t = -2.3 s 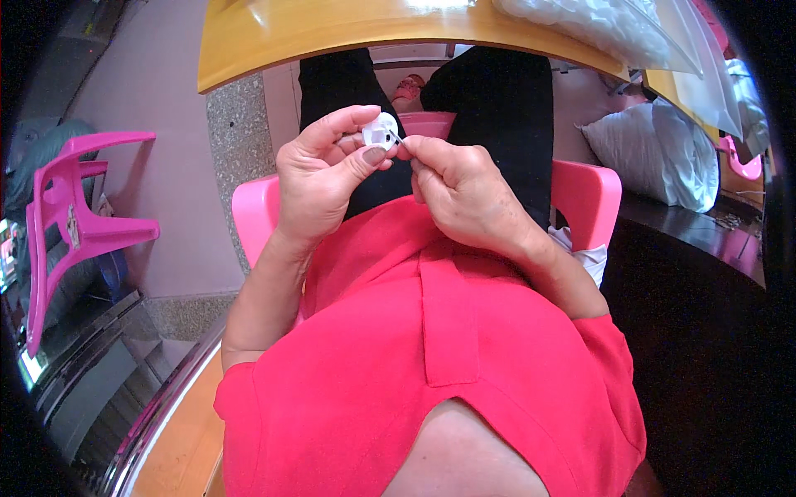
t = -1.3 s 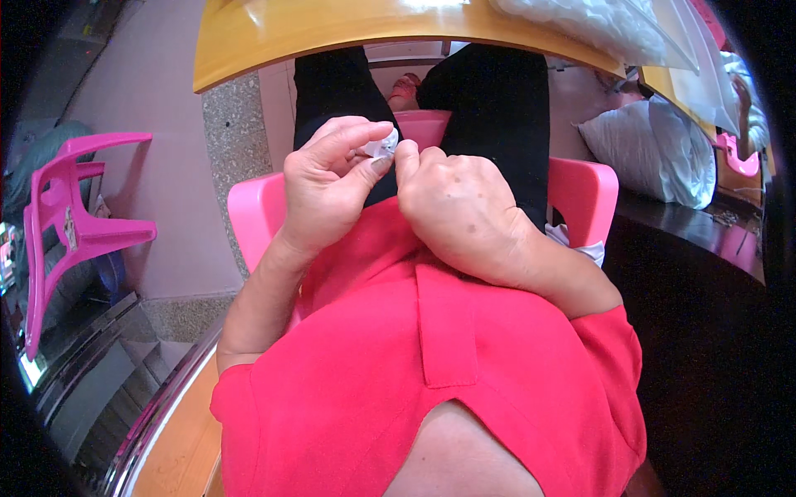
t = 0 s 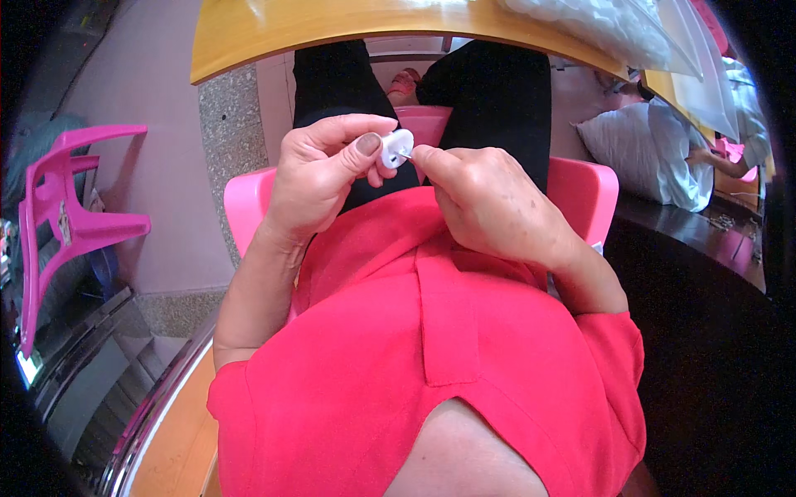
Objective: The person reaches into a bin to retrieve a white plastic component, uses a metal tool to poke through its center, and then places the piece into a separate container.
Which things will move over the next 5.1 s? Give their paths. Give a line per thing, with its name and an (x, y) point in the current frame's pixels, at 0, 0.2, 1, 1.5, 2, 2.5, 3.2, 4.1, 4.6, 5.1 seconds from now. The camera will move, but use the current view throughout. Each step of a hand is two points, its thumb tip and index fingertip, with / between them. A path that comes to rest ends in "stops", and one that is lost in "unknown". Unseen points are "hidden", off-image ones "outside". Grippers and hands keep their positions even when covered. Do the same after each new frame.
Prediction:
thin metal tool: (407, 158) (407, 155) (409, 141) (407, 152) (400, 145) (455, 107) (466, 128) (465, 126) (503, 78) (469, 103)
white plastic component: (396, 148) (397, 150) (381, 130) (388, 133) (393, 136) (347, 18) hidden hidden hidden hidden
white plastic component: hidden hidden hidden hidden hidden hidden hidden outside (471, 106) (423, 114)
left hand: (375, 141)/(393, 125) (378, 144)/(395, 129) (374, 137)/(371, 104) (369, 140)/(381, 114) (382, 143)/(393, 118) (317, 14)/outside outside outside (459, 128)/(480, 105) (431, 157)/(421, 84)
right hand: (445, 188)/(435, 168) (442, 183)/(428, 166) (445, 171)/(434, 152) (448, 179)/(429, 156) (441, 171)/(430, 155) (487, 150)/(480, 128) (491, 154)/(481, 145) (486, 147)/(473, 137) (504, 98)/(479, 103) (447, 114)/(436, 113)

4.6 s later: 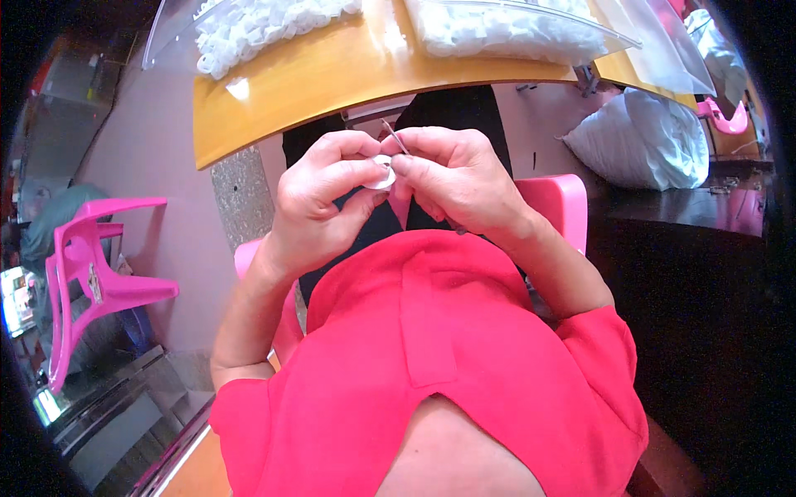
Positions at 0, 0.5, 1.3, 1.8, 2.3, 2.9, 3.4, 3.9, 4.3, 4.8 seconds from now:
thin metal tool: (399, 143) (376, 172) (346, 189) (339, 209) (342, 211) (349, 204) (347, 202) (349, 204) (354, 212) (354, 210)
white plastic component: (379, 173) (346, 189) (323, 202) (322, 207) (324, 208) (325, 201) (328, 202) (334, 208) (341, 216) (343, 213)
left hand: (380, 190)/(383, 172) (361, 218)/(340, 167) (317, 212)/(317, 182) (312, 215)/(318, 185) (316, 214)/(321, 187) (316, 208)/(320, 183) (320, 210)/(323, 183) (327, 214)/(331, 189) (337, 220)/(342, 198) (337, 220)/(341, 196)
right hand: (400, 161)/(387, 168) (359, 186)/(357, 184) (343, 206)/(336, 202) (368, 231)/(345, 206) (369, 226)/(341, 203) (372, 225)/(347, 206) (380, 223)/(356, 195) (378, 234)/(361, 202) (389, 238)/(375, 211) (386, 235)/(376, 203)

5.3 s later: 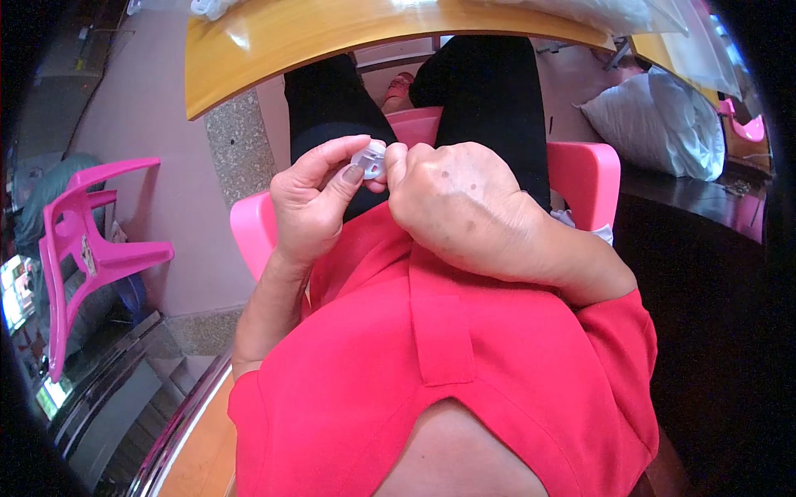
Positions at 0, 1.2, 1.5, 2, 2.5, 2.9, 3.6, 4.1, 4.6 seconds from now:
thin metal tool: (379, 158) (378, 146) (372, 150) (372, 154) (376, 161) (506, 199) (386, 161) (525, 168) (440, 125)
white plastic component: (369, 159) (355, 143) (354, 145) (356, 147) (363, 157) (376, 163) (370, 154) (376, 151) hidden
left hand: (362, 168)/(366, 140) (348, 154)/(344, 114) (350, 158)/(349, 119) (356, 162)/(352, 124) (370, 170)/(369, 141) (382, 171)/(384, 148) (358, 162)/(367, 130) (370, 153)/(374, 131) unknown
right hand: (414, 182)/(413, 158) (411, 170)/(385, 160) (402, 173)/(383, 171) (401, 185)/(391, 173) (414, 189)/(404, 166) (416, 192)/(417, 167) (435, 189)/(410, 147) (431, 178)/(416, 142) (478, 154)/(466, 134)

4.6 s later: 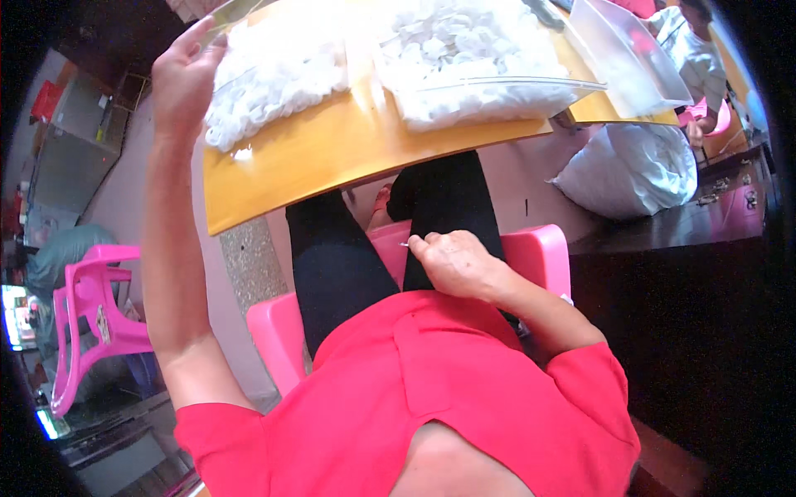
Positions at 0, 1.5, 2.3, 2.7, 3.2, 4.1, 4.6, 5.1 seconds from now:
thin metal tool: (404, 244) (410, 247) (367, 245) (369, 265) (354, 280) (361, 267) stops
white plastic component: hidden (379, 127) (354, 265) (333, 268) (335, 275) (340, 266) stops
left hand: (230, 33)/(223, 19) (374, 142)/(373, 98) (351, 283)/(349, 256) (337, 284)/(331, 254) (335, 289)/(332, 259) (335, 280)/(335, 247) (343, 279)/(340, 249) (345, 278)/(343, 249)
right hand: (435, 262)/(426, 248) (435, 256)/(423, 251) (366, 260)/(362, 262) (382, 280)/(362, 259) (375, 295)/(353, 276) (376, 286)/(359, 277) (390, 291)/(369, 262) (391, 291)/(371, 261)

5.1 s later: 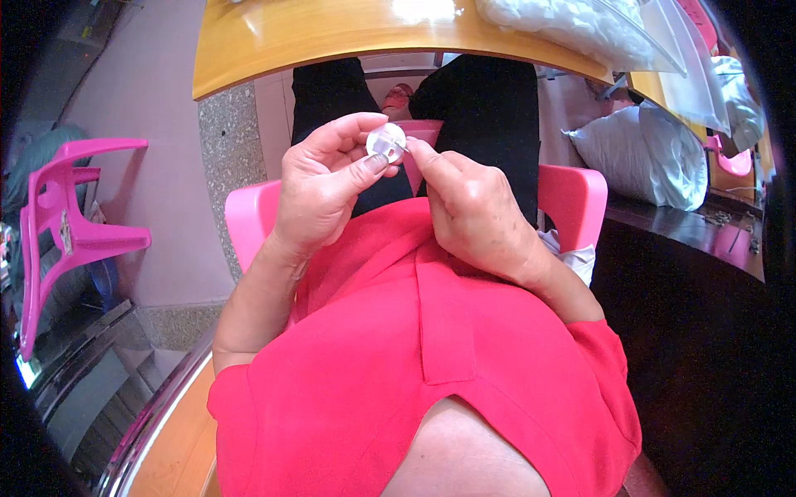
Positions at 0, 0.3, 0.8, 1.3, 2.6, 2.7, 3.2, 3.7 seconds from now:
thin metal tool: (403, 148) (403, 146) (406, 160) (409, 150) (396, 145) (397, 146) (400, 160) (397, 164)
white plastic component: (386, 143) (384, 142) (393, 160) (395, 151) (382, 137) (383, 137) (390, 151) (390, 156)
left hand: (382, 159)/(384, 120) (382, 159)/(383, 119) (394, 174)/(397, 143) (389, 169)/(396, 130) (382, 157)/(373, 113) (382, 158)/(375, 113) (393, 171)/(393, 133) (395, 171)/(399, 142)
right hand: (435, 189)/(418, 145) (436, 185)/(416, 144) (440, 194)/(432, 163) (455, 190)/(440, 171) (423, 172)/(393, 152) (424, 174)/(394, 151) (430, 196)/(427, 177) (424, 188)/(426, 168)

